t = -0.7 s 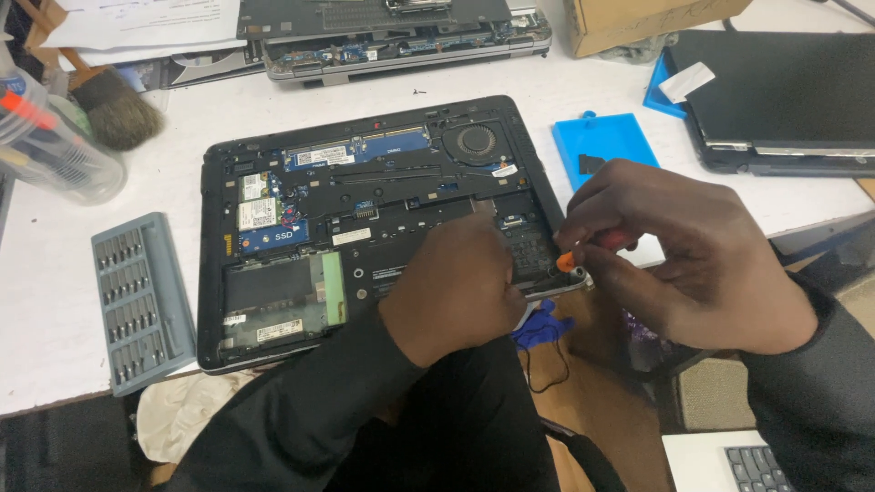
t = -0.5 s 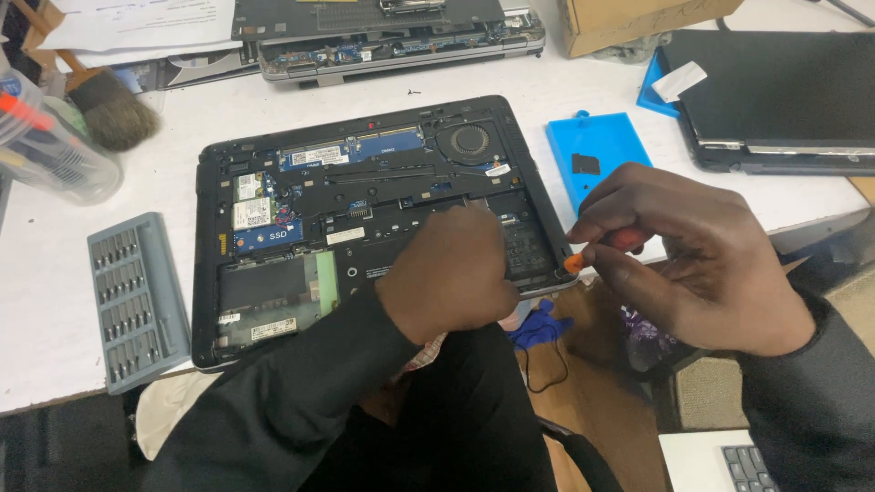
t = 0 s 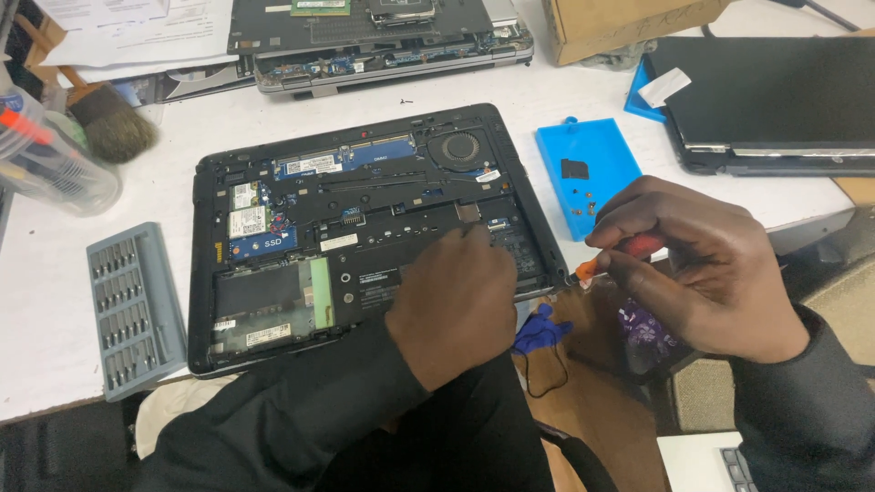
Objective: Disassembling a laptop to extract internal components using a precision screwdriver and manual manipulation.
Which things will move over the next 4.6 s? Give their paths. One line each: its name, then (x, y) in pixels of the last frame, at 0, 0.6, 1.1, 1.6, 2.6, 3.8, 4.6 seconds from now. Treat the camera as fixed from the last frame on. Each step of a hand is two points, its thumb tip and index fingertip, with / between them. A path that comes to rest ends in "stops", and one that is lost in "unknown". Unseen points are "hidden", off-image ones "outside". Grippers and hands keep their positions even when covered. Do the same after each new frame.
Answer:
red and orange precision screwdriver: (612, 257) (628, 240) (626, 243) (613, 252) (673, 246) (622, 233) (603, 229)
left hand: (493, 293)/(484, 298) (493, 283)/(491, 304) (465, 291)/(453, 302) (477, 286)/(461, 296) (530, 223)/(511, 231) (511, 312)/(528, 268) (541, 270)/(580, 228)
right hand: (613, 255)/(594, 251) (626, 234)/(614, 228) (630, 237)/(611, 227) (610, 248)/(598, 241) (673, 236)/(681, 224) (609, 221)/(598, 211) (595, 237)/(576, 233)

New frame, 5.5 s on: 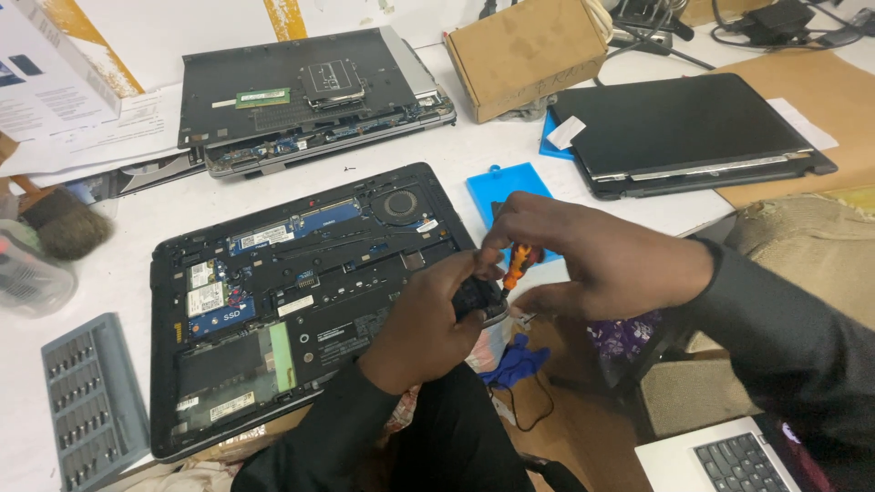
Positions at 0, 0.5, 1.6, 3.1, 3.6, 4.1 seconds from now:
red and orange precision screwdriver: (520, 260) hidden (506, 267) (513, 269) (522, 263) (615, 277)
left hand: (482, 311)/(500, 260) (516, 278)/(522, 234) (519, 279)/(514, 209) (494, 327)/(511, 284) (492, 317)/(505, 289) (496, 294)/(488, 319)
right hand: (515, 310)/(484, 274) (496, 280)/(485, 279) (521, 267)/(475, 266) (515, 268)/(492, 278) (522, 266)/(510, 269) (606, 282)/(608, 278)

